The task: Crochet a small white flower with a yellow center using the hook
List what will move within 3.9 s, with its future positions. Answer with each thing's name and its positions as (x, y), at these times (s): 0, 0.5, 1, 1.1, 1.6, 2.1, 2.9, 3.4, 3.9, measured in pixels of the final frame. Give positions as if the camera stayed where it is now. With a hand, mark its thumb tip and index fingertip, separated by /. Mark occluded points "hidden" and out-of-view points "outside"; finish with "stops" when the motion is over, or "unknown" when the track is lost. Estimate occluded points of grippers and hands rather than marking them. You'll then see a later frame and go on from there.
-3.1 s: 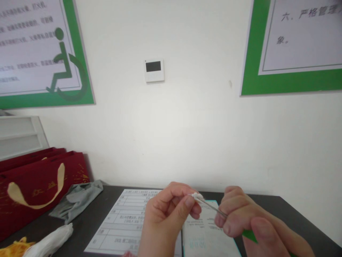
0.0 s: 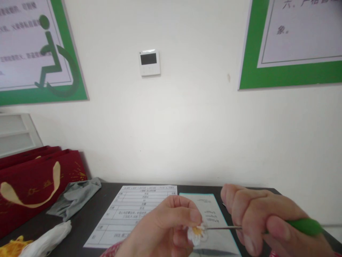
white crochet flower with yellow center: (197, 231) (193, 219) (195, 199) (199, 202) (202, 196) (203, 199) (203, 200) (204, 201) (199, 198)
green-handled crochet hook: (270, 228) (264, 229) (249, 211) (247, 207) (230, 211) (229, 216) (227, 221) (234, 226) (253, 229)
left hand: (202, 221)/(194, 224) (199, 205)/(192, 216) (196, 187)/(193, 196) (201, 192)/(196, 196) (203, 197)/(198, 199) (206, 197)/(203, 202) (206, 197)/(203, 202) (204, 195)/(202, 199) (203, 196)/(197, 197)

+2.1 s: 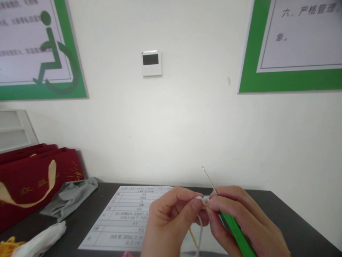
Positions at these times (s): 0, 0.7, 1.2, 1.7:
green-handled crochet hook: (229, 218) (227, 223) (234, 228) (253, 231)
left hand: (206, 199)/(204, 203) (206, 199)/(204, 204) (205, 197)/(202, 200) (203, 198)/(198, 199)
right hand: (214, 208)/(208, 211) (210, 212)/(205, 211) (220, 228)/(211, 215) (260, 221)/(235, 242)

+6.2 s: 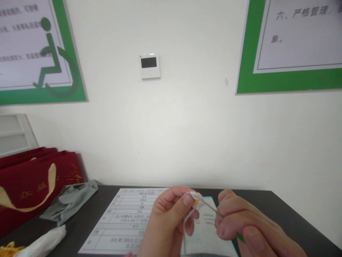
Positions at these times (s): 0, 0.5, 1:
left hand: (198, 194)/(194, 196) (194, 193)/(197, 206) (197, 196)/(199, 205)
right hand: (245, 231)/(226, 244) (236, 244)/(217, 240) (236, 239)/(217, 238)

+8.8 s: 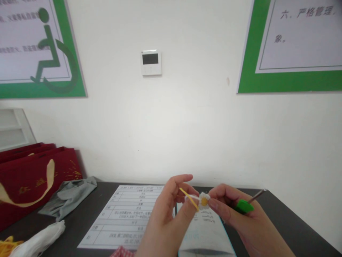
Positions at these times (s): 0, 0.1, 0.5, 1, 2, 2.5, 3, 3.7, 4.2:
white crochet flower with yellow center: (204, 201) (204, 199) (204, 200) (200, 197) (200, 249) (200, 250) (202, 252) (197, 248) (199, 241)
green-handled crochet hook: (242, 206) (242, 207) (242, 207) (223, 196) (226, 253) outside outside (221, 256) (226, 253)
left hand: (194, 195)/(193, 180) (193, 199)/(193, 180) (194, 194)/(193, 184) (202, 194)/(196, 182) (202, 253)/(204, 232) outside/(203, 235) (201, 250)/(199, 231) (195, 238)/(189, 220) (204, 246)/(192, 219)
right hand: (207, 197)/(209, 208) (207, 198)/(210, 209) (208, 197)/(210, 209) (204, 193)/(207, 203) (201, 252)/outside (200, 256)/(198, 249) (202, 256)/outside (200, 247)/outside (202, 242)/(202, 254)

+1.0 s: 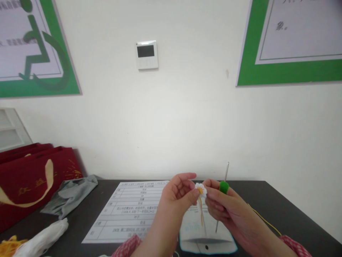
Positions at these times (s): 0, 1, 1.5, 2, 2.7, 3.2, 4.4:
white crochet flower with yellow center: (200, 191) (201, 239) (201, 240) (203, 242) (198, 239) (200, 232) (201, 233)
green-handled crochet hook: (223, 189) (226, 241) (223, 246) (226, 248) (221, 245) (225, 241) (227, 240)
left hand: (202, 188)/(196, 176) (203, 243)/(204, 223) (203, 248)/(203, 226) (202, 240)/(199, 222) (196, 229)/(190, 213) (205, 236)/(193, 212) (210, 237)/(209, 243)
right hand: (204, 187)/(208, 196) (202, 242)/(206, 249) (201, 245)/(199, 239) (203, 245)/(205, 253) (201, 238)/(203, 253) (203, 233)/(203, 243) (203, 232)/(205, 241)

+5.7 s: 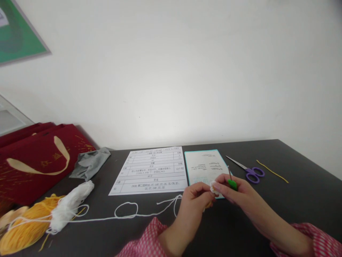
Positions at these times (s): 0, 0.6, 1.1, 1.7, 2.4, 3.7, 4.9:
left hand: (216, 193)/(217, 201) (210, 188)/(214, 183) (219, 189)/(219, 194) (216, 189)/(216, 185) (214, 186)/(211, 193) (214, 186)/(209, 174) (207, 183)/(200, 168)
right hand: (213, 184)/(217, 193) (216, 178)/(220, 188) (216, 181)/(219, 187) (217, 179)/(221, 186) (220, 173)/(220, 187) (213, 186)/(220, 192) (215, 181)/(219, 190)

